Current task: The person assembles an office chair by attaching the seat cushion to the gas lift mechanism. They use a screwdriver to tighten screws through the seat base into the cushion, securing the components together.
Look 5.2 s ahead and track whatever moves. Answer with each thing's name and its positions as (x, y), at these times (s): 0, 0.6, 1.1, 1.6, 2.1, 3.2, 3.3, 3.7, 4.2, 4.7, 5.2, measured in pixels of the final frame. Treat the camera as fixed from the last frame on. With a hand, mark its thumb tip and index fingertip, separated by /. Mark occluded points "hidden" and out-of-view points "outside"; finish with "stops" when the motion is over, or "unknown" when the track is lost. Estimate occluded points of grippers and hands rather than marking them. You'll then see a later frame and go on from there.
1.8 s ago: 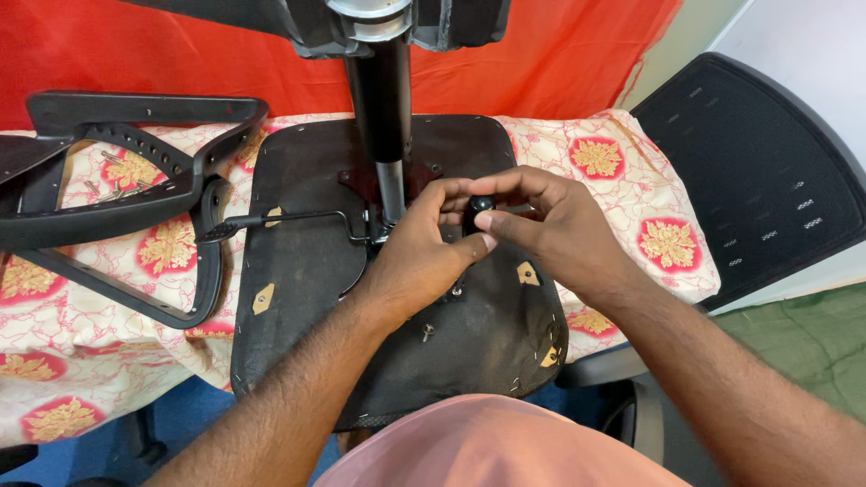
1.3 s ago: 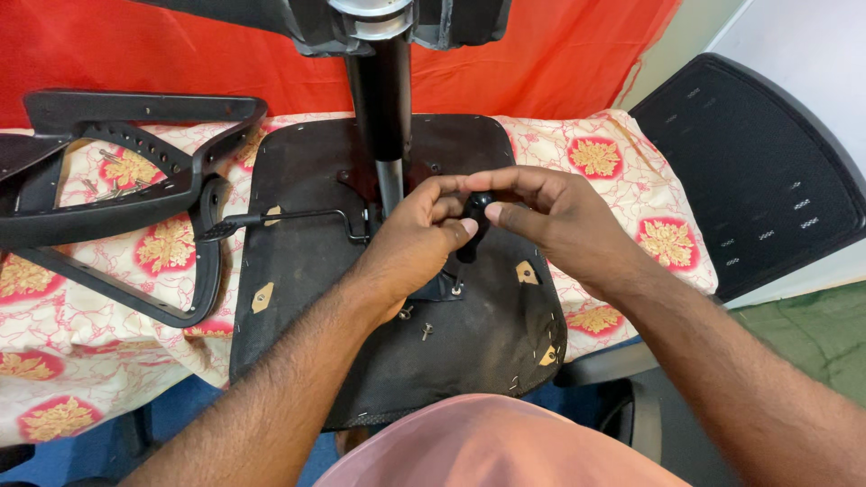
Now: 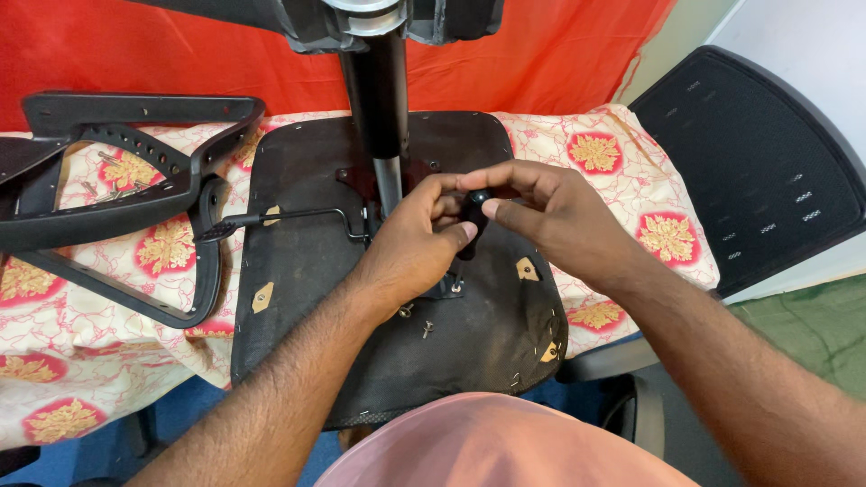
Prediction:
left hand: (479, 231)/(469, 185) (468, 217)/(460, 180) (477, 223)/(469, 202) (487, 230)/(472, 207) (468, 211)/(473, 196) (472, 220)/(454, 160) (470, 216)/(452, 163) (483, 227)/(464, 175) (466, 219)/(461, 177) (477, 222)/(465, 171) (485, 234)/(464, 175)
right hand: (487, 211)/(467, 186) (491, 206)/(463, 178) (470, 205)/(466, 182) (472, 202)/(485, 187) (481, 195)/(465, 177) (468, 199)/(470, 179) (482, 193)/(467, 166) (471, 205)/(467, 185) (485, 197)/(462, 177) (470, 201)/(464, 181) (470, 207)/(474, 186)

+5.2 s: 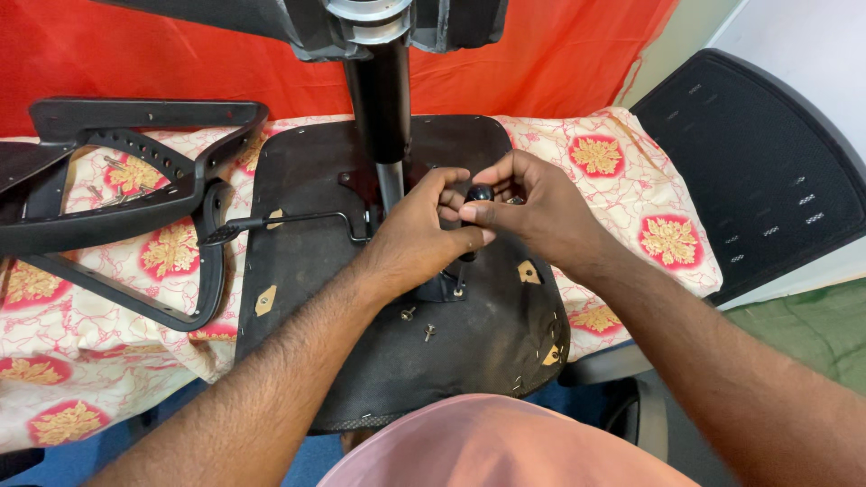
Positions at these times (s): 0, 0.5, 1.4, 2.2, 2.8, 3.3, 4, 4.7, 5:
left hand: (485, 237)/(464, 178) (468, 221)/(463, 178) (477, 226)/(470, 186) (471, 222)/(463, 186) (471, 226)/(447, 172) (471, 227)/(452, 172) (471, 234)/(461, 194) (471, 227)/(476, 190) (471, 231)/(472, 190)
right hand: (470, 210)/(474, 189) (485, 203)/(461, 178) (480, 208)/(462, 187) (480, 210)/(463, 186) (466, 205)/(446, 182) (455, 208)/(474, 192) (459, 208)/(443, 192) (455, 202)/(466, 184) (474, 207)/(450, 184)

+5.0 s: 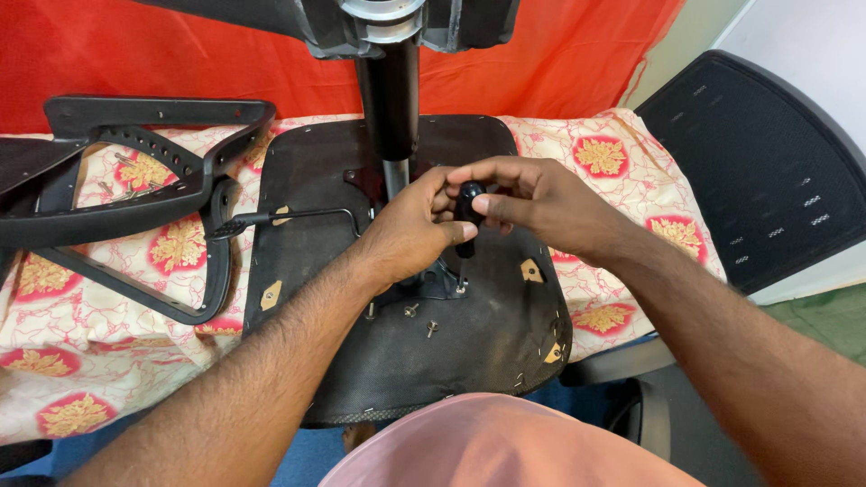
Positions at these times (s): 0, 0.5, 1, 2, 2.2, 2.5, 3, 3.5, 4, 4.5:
left hand: (476, 229)/(477, 189) (482, 225)/(469, 169) (480, 223)/(481, 174) (482, 234)/(465, 211) (482, 231)/(481, 207) (492, 235)/(487, 204) (495, 237)/(471, 215) (488, 232)/(484, 209) (495, 226)/(474, 208) (496, 234)/(472, 214)
right hand: (479, 205)/(455, 182) (472, 207)/(466, 186) (460, 203)/(482, 181) (475, 212)/(465, 185) (475, 210)/(480, 186) (470, 212)/(491, 194) (484, 215)/(473, 190) (476, 215)/(488, 190) (465, 211)/(486, 193) (482, 222)/(477, 197)

